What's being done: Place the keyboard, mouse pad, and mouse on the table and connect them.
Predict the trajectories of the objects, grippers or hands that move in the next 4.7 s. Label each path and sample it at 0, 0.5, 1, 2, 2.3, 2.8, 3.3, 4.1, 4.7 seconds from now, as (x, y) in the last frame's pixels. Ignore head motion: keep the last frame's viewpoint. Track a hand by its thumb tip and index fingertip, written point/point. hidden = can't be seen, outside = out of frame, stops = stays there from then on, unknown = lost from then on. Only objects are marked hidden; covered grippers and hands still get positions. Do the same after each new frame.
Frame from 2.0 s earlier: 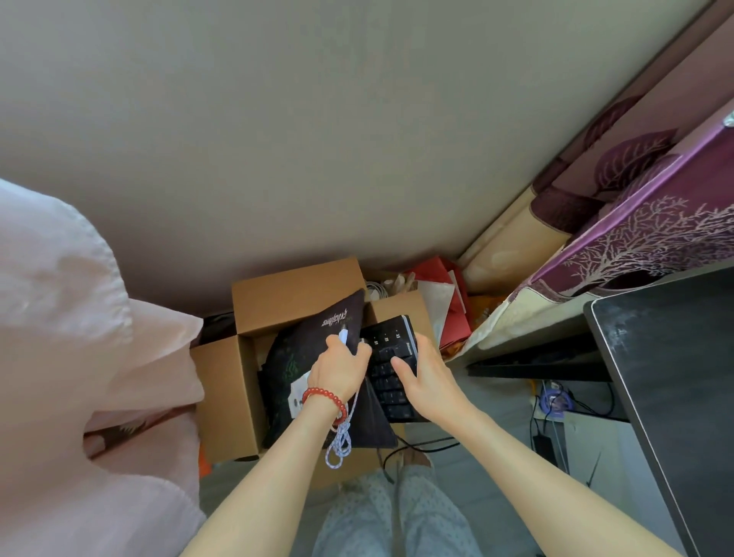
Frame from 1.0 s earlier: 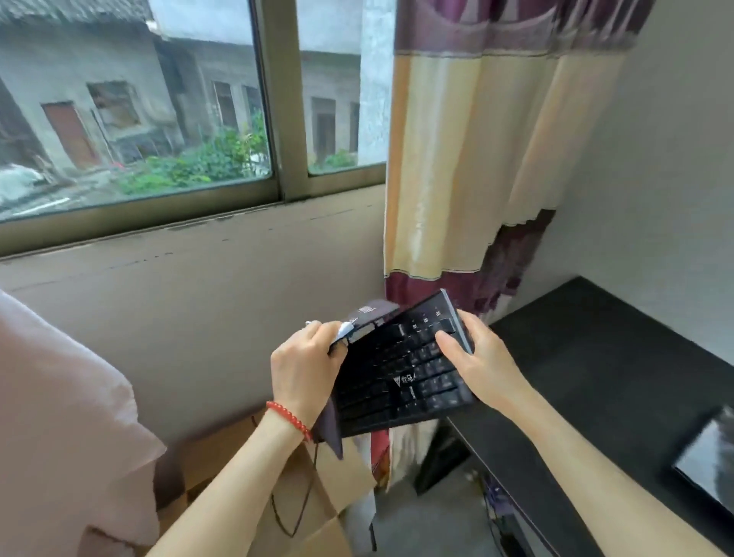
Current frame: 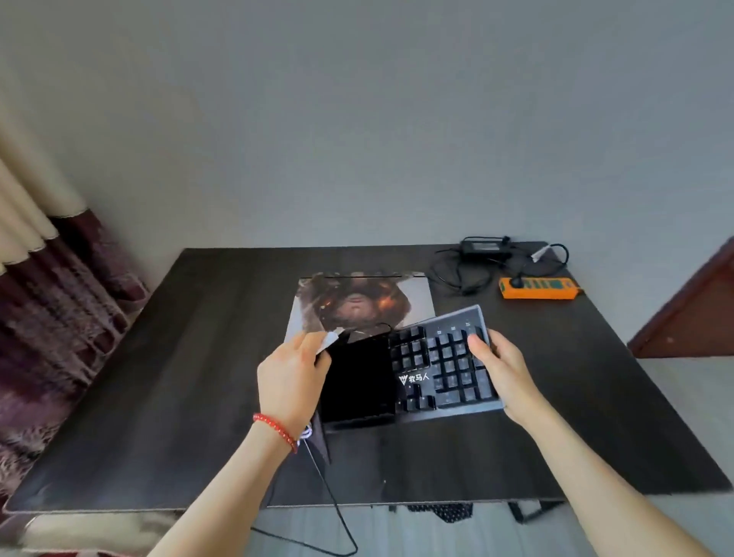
black keyboard: (384, 377) (392, 428) (397, 439) (343, 423) stops
black and green mouse pad: (321, 396) (331, 378) (338, 385) (347, 397) (450, 389) (559, 396) (562, 395) (551, 403) (552, 407)
white wired mouse: hidden (322, 388) (340, 401) (341, 330) (342, 305) hidden hidden hidden (533, 319)
white braided mouse cable with USB plug: (306, 432) (388, 383) (408, 392) (332, 369) (376, 345) (494, 365) (498, 347) (502, 342) (505, 345)
black keyboard cable with USB plug: (333, 505) (334, 499) (342, 505) (310, 420) (338, 397) (388, 336) (413, 330) (423, 325) (433, 322)
left hand: (317, 355)/(329, 346) (380, 391)/(375, 395) (402, 385)/(399, 396) (332, 304)/(327, 324) (387, 283)/(387, 302) (500, 314)/(502, 305) (488, 298)/(485, 309) (489, 300)/(495, 311) (496, 295)/(493, 308)
right hand: (469, 337)/(460, 333) (471, 398)/(475, 393) (477, 398)/(479, 395) (417, 360)/(408, 354) (510, 333)/(497, 318) (618, 346)/(613, 331) (553, 375)/(549, 354) (611, 387)/(637, 379) (642, 390)/(649, 386)

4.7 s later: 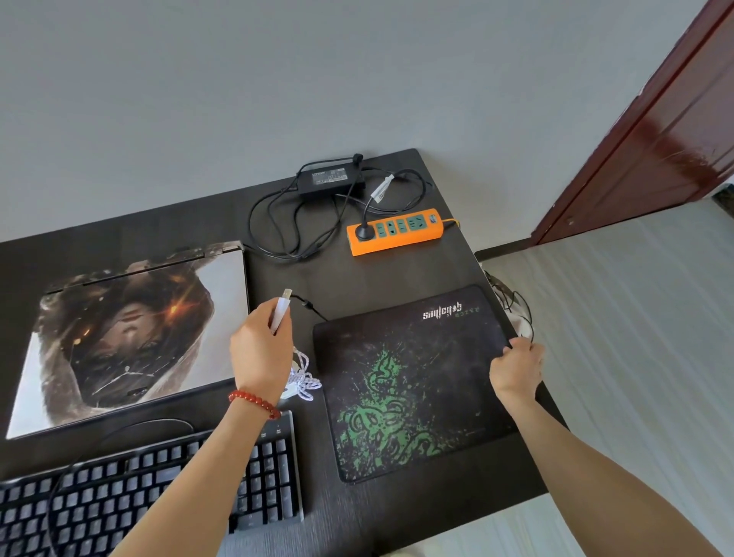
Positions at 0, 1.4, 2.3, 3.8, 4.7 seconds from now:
white wired mouse: (287, 385) (404, 345) (413, 381) (455, 375) (455, 375)
white braided mouse cable with USB plug: (302, 379) (359, 342) (426, 435) (309, 359) (352, 316)
black keyboard cable with USB plug: (69, 471) (237, 386) (227, 420) stops
left hand: (281, 302)/(284, 319) (242, 361)/(240, 354) (372, 405)/(365, 377) (243, 284)/(230, 266) (290, 353)/(305, 325)
right hand: (504, 354)/(513, 345) (383, 362)/(381, 338) (450, 382)/(433, 356) (293, 279)/(280, 296) (333, 260)/(344, 262)

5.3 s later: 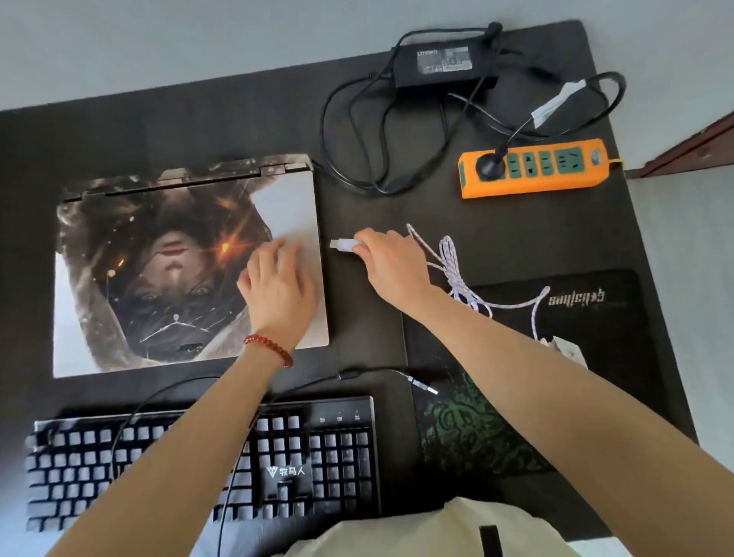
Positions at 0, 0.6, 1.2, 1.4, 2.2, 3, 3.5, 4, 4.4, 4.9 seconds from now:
white braided mouse cable with USB plug: (454, 278) (448, 283) (443, 280) (440, 277) (433, 261) (433, 261) (435, 266) (436, 261) (435, 261) (428, 260)
left hand: (297, 272)/(294, 247) (292, 262)/(279, 233) (292, 262)/(279, 233) (291, 263)/(279, 234) (290, 263)/(281, 235) stops
right hand: (357, 238)/(359, 237) (348, 249)/(348, 249) (345, 247)/(345, 239) (345, 246)/(343, 241) (344, 241)/(342, 241) (352, 245)/(345, 241) (363, 241)/(340, 227) (347, 244)/(338, 233) (348, 241)/(338, 236) (342, 244)/(333, 238)

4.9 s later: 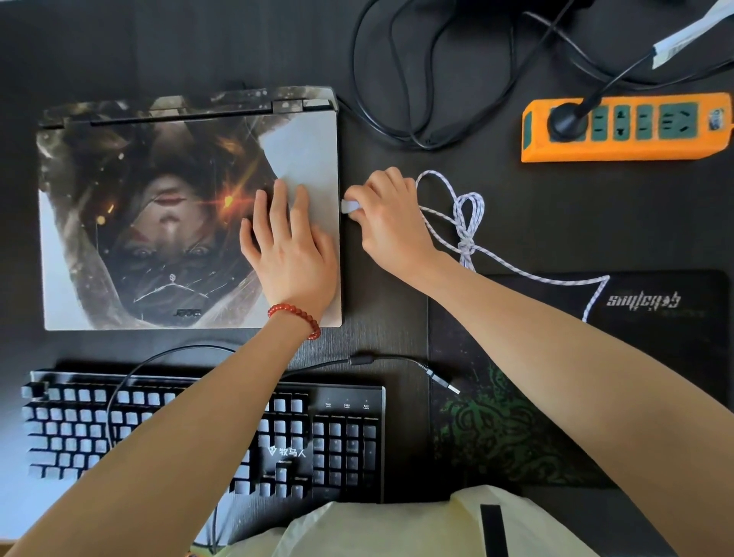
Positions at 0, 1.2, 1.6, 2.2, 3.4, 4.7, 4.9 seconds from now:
black keyboard: (204, 446) (208, 445) (194, 453) (183, 464) (169, 430) stops
black keyboard cable with USB plug: (307, 369) (307, 369) (307, 369) (323, 339) (45, 231) (125, 202) (117, 248)
left hand: (307, 229)/(299, 195) (168, 419)/(123, 384) (155, 441)/(118, 398) (223, 500)/(152, 422) outside outside outside
right hand: (365, 210)/(355, 203) (331, 442)/(316, 363) (323, 466)/(321, 385) (337, 381)/(342, 369) outside outside outside

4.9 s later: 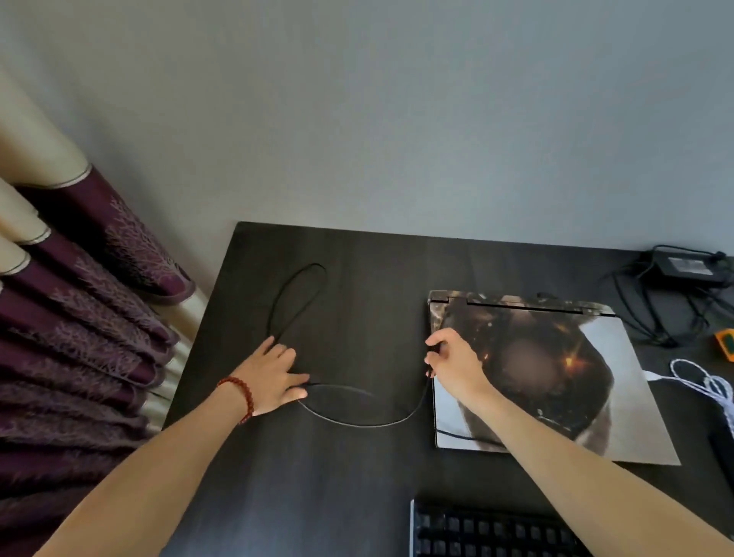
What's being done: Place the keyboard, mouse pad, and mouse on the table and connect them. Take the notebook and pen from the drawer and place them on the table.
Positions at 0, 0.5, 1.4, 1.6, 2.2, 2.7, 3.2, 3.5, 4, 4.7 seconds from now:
black keyboard cable with USB plug: (315, 390) (301, 405) (278, 390) (280, 392) (281, 389) (280, 387) (282, 384) stops
left hand: (306, 383)/(313, 363) (339, 386)/(344, 382) (412, 376)/(413, 366) (411, 374)/(414, 365) (418, 374)/(421, 361) (416, 373)/(419, 361) (419, 373)/(422, 357) (421, 374)/(419, 359) (431, 388)/(422, 360) outside
right hand: (433, 357)/(430, 347) (403, 434)/(400, 417) (453, 378)/(455, 358) (453, 379)/(456, 357) (454, 378)/(456, 357) (452, 379)/(456, 358) (452, 381)/(454, 360) (451, 382)/(454, 363) (475, 402)/(468, 379) outside

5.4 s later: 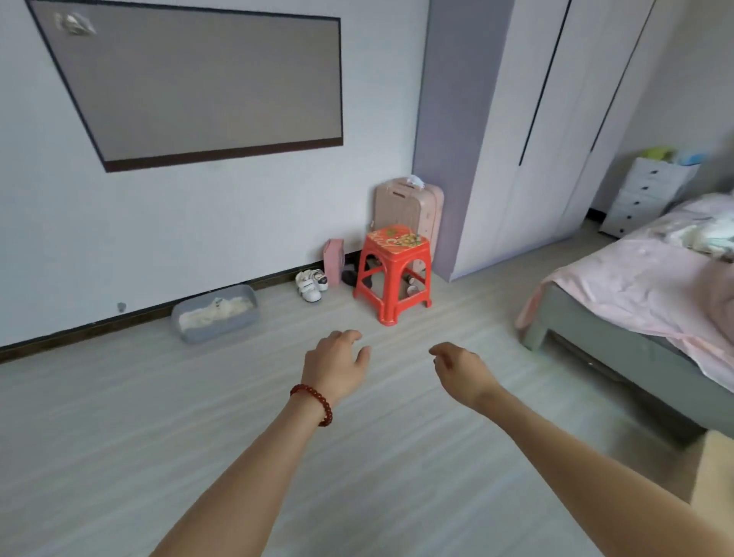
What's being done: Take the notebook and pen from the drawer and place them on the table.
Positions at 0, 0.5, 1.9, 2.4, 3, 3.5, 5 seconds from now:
left hand: (367, 344)/(360, 334) (495, 210)/(490, 208) (585, 140)/(584, 142) (618, 130)/(618, 132) (661, 141)/(660, 142) (662, 157)/(660, 159) (652, 167)/(649, 169)
right hand: (441, 357)/(431, 349) (535, 223)/(529, 223) (606, 152)/(604, 156) (638, 140)/(635, 144) (685, 146)/(684, 149) (681, 158)/(685, 157) (666, 176)/(665, 175)

